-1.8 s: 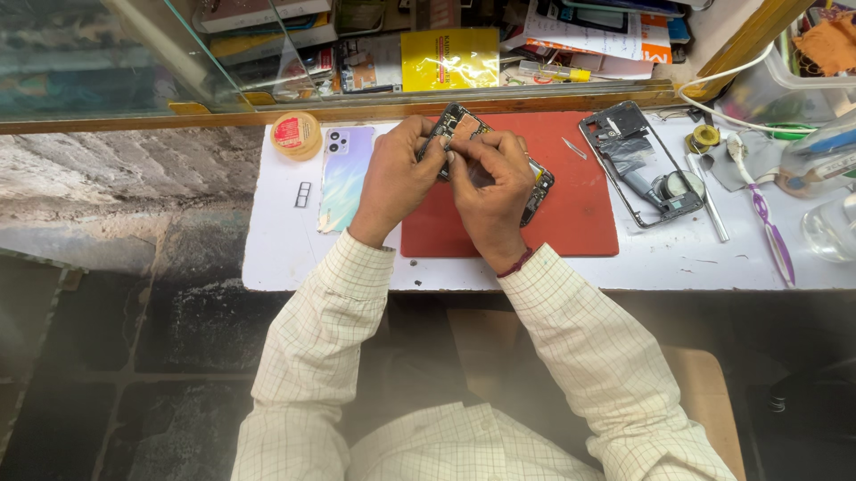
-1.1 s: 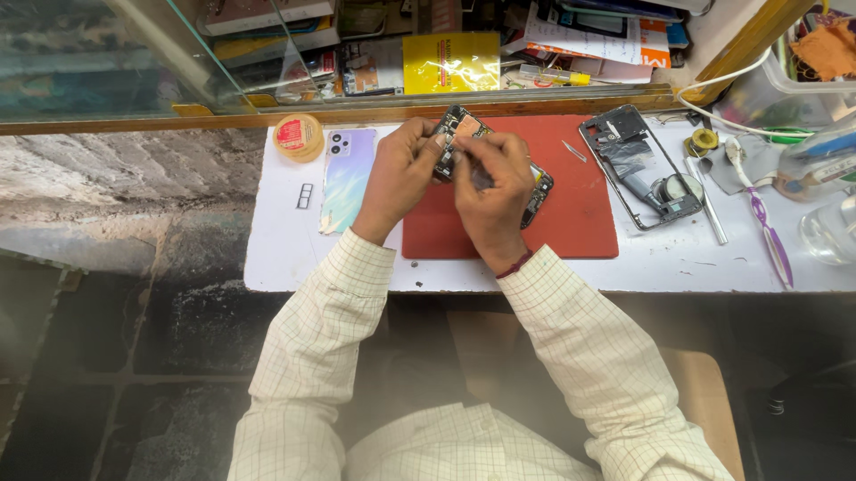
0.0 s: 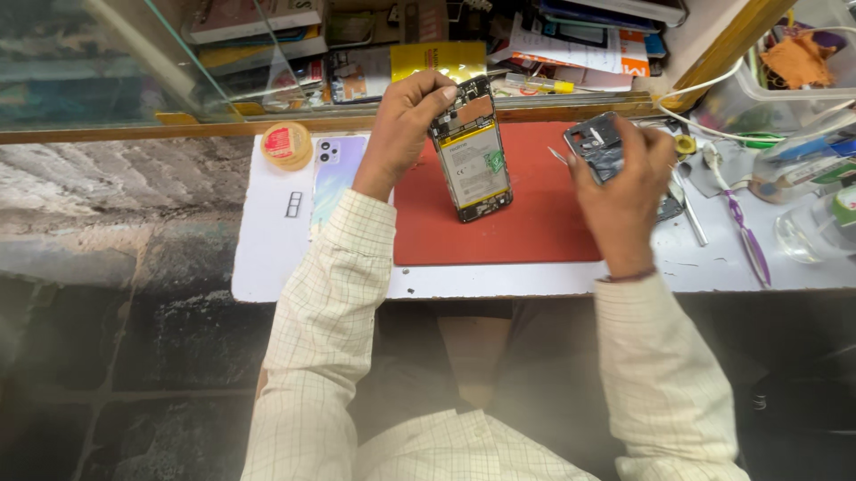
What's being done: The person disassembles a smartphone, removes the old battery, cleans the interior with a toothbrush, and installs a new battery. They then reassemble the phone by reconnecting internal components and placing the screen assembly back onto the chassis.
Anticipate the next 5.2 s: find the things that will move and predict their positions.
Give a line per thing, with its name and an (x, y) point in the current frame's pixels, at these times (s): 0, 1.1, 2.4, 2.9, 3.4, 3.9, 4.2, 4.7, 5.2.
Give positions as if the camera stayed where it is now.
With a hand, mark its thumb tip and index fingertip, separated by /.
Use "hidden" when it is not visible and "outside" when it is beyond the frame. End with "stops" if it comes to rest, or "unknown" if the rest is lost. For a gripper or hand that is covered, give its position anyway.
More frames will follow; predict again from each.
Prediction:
opened smartphone with exposed battery: (471, 150) (491, 141) (484, 145) (482, 145) (482, 149) (497, 164) (501, 164) (504, 154) (504, 162)
black phone mid-frame: (619, 166) (639, 160) (483, 135) (481, 138) (481, 143) (496, 158) (500, 157) (502, 150) (501, 159)
left hand: (446, 89)/(455, 102) (448, 74)/(485, 87) (445, 77)/(476, 85) (447, 76)/(475, 90) (450, 79)/(473, 91) (482, 113)/(503, 107) (484, 117)/(502, 112) (461, 100)/(479, 95) (483, 131)/(480, 134)
right hand: (573, 163)/(617, 124) (608, 194)/(651, 154) (459, 186)/(522, 135) (454, 184)/(515, 134) (505, 116)/(521, 87) (540, 109)/(532, 97) (544, 113)/(539, 103) (524, 139)/(519, 129) (529, 151)/(530, 138)

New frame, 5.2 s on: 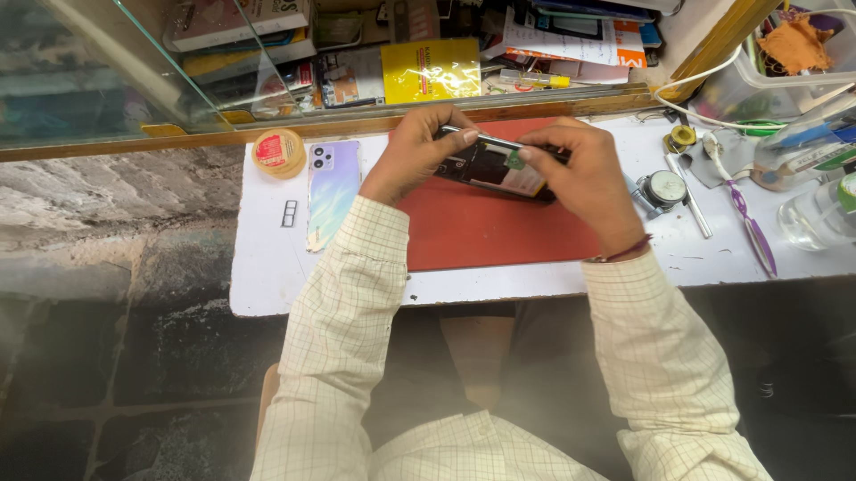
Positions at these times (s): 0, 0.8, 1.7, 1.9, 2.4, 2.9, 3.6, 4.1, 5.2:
opened smartphone with exposed battery: (498, 166) (497, 178) (488, 158) (479, 158) (468, 160) (464, 139) (520, 174) (527, 177) (540, 183)
black phone mid-frame: (495, 164) (494, 177) (488, 158) (479, 158) (468, 160) (465, 142) (523, 174) (530, 177) (542, 182)
left hand: (475, 135)/(472, 138) (483, 155)/(484, 155) (481, 140)/(486, 109) (476, 129)/(479, 111) (456, 122)/(458, 116) (412, 88)/(415, 97) (477, 156)/(483, 147) (471, 161)/(479, 148) (528, 164)/(528, 163)
right hand: (523, 153)/(522, 141) (558, 166)/(552, 154) (525, 152)/(524, 125) (501, 146)/(501, 120) (511, 139)/(507, 119) (504, 150)/(498, 135) (547, 159)/(550, 153) (586, 173)/(583, 163) (601, 176)/(600, 163)

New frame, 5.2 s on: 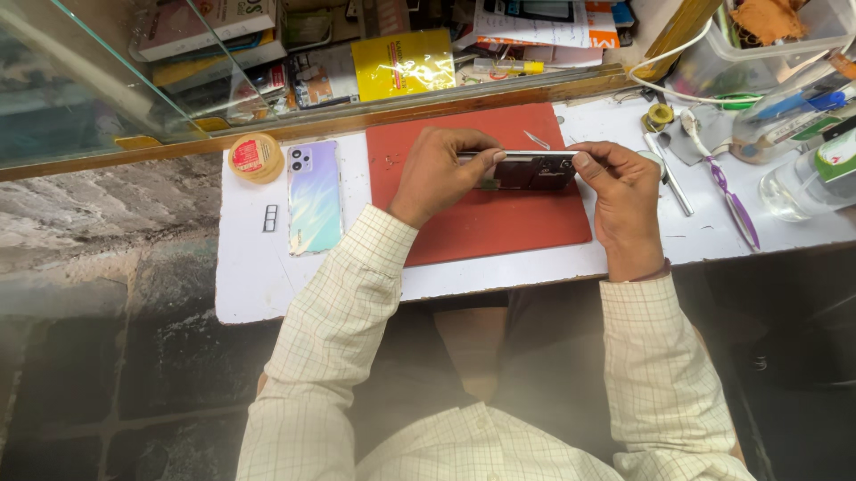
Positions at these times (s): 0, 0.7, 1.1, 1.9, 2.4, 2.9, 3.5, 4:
opened smartphone with exposed battery: (514, 171) (475, 159) (465, 151) (480, 213) (470, 213) (470, 213) (473, 210) (469, 193)
black phone mid-frame: (516, 170) (475, 156) (464, 146) (477, 213) (468, 213) (468, 213) (471, 210) (467, 193)
left hand: (499, 152)/(500, 152) (468, 137)/(481, 123) (429, 112)/(431, 120) (446, 242)/(408, 184) (451, 250)/(447, 214) (482, 280)/(475, 238) (459, 264)/(461, 209) (464, 218)/(469, 198)
right hand: (575, 159)/(574, 146) (513, 159)/(513, 134) (478, 180)/(488, 145) (506, 202)/(501, 180) (512, 214)/(511, 199) (512, 264)/(499, 234) (502, 246)/(491, 214) (496, 214)/(488, 194)

